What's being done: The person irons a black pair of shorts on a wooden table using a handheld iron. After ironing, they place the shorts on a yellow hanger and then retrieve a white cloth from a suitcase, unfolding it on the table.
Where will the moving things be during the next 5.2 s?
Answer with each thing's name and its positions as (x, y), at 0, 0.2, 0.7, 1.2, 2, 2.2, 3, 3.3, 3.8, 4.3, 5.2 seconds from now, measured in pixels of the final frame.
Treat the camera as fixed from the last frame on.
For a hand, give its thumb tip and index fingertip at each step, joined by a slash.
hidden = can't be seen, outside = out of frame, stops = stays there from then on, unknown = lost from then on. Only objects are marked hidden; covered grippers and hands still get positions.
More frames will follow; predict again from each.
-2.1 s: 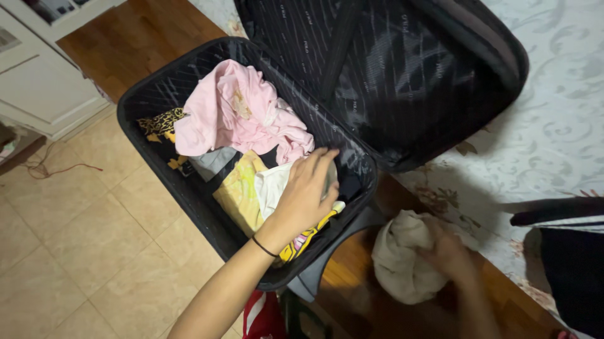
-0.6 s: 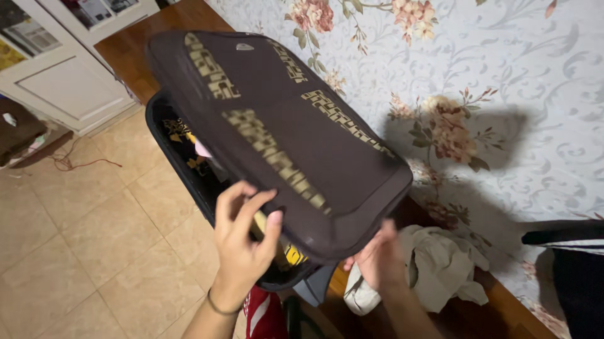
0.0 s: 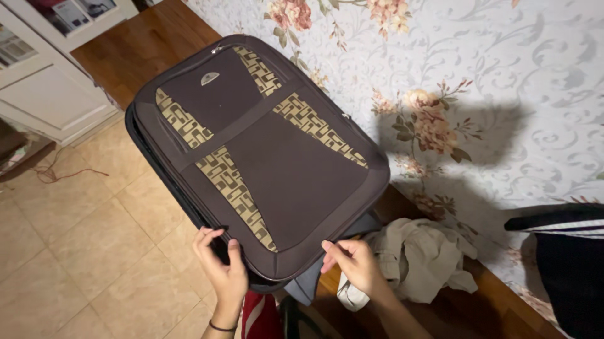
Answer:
brown wheeled suitcase: (257, 160) (256, 162) (292, 179) (292, 179) (292, 179) (292, 179) (292, 179) (292, 179) (292, 179) (292, 179) (291, 187)
white shorts: (415, 262) (415, 262) (415, 262) (426, 264) (418, 269) (424, 274) (426, 272) (427, 274) (435, 280) (437, 273) (429, 264)
left hand: (235, 242)/(224, 232) (238, 242)/(230, 235) (277, 262)/(256, 259) (428, 259)/(429, 235) (427, 261)/(432, 249) (419, 265)/(428, 256) (403, 300)/(428, 270) (395, 291)/(429, 269) (416, 280)/(430, 270) (418, 282)/(433, 270) (379, 217)/(369, 195)
right hand: (326, 244)/(327, 262) (329, 241)/(329, 257) (379, 254)/(380, 254) (424, 274)/(447, 249) (450, 267)/(458, 258) (457, 280)/(460, 272) (448, 289)/(466, 276) (447, 290)/(467, 277) (420, 300)/(445, 282) (423, 291)/(443, 278) (420, 287)/(441, 271)

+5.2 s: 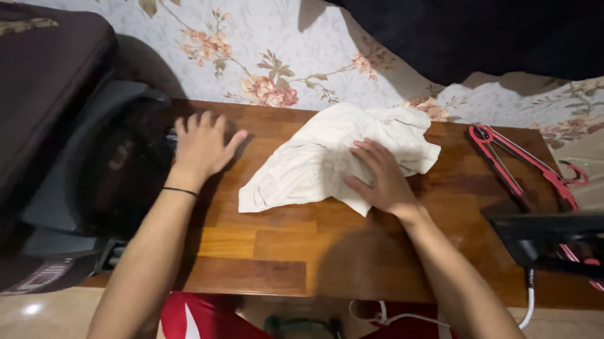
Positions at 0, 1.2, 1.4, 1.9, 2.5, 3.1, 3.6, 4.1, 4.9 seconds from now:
brown wheeled suitcase: (71, 151) (97, 150) stops
white shorts: (340, 155) (357, 153) (363, 153) (351, 146) (350, 155) (356, 154) (341, 164) (329, 160) (322, 170)
left hand: (255, 139)/(233, 125) (294, 157)/(293, 126) (300, 159)/(300, 132) (255, 129)/(248, 112) (286, 139)/(289, 127) (293, 147)/(291, 140) (288, 148)/(287, 109) (262, 127)/(259, 106) (231, 104)/(229, 86)
right hand: (346, 183)/(355, 152) (436, 143)/(440, 135) (449, 142)/(441, 140) (419, 147)/(446, 132) (398, 163)/(405, 151) (458, 143)/(462, 141) (375, 171)/(399, 134) (372, 182)/(384, 160) (385, 165)/(403, 138)

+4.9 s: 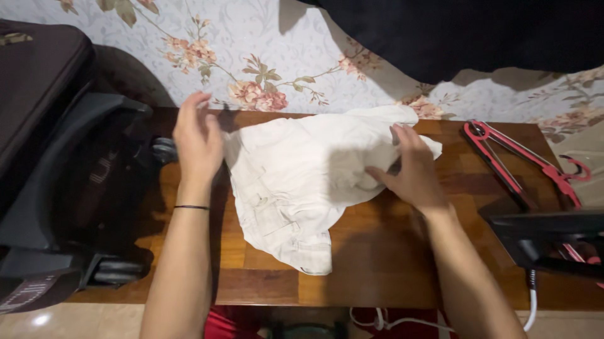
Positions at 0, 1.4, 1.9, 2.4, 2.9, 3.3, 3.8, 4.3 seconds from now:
white shorts: (307, 174) (281, 183) (269, 173) (293, 173) (308, 171) (302, 177) (305, 202) (320, 216)
left hand: (211, 114)/(208, 96) (317, 231)/(329, 215) (355, 192)/(338, 180) (346, 217)/(356, 202) (336, 204)/(324, 181) (351, 224)/(352, 213) (349, 304)/(352, 275) (363, 314)/(374, 292)
right hand: (370, 167)/(388, 138) (377, 192)/(379, 189) (375, 183)/(369, 181) (422, 142)/(419, 141) (413, 152)/(394, 140) (387, 155)/(375, 159) (377, 188)/(384, 174) (375, 179)/(392, 152)

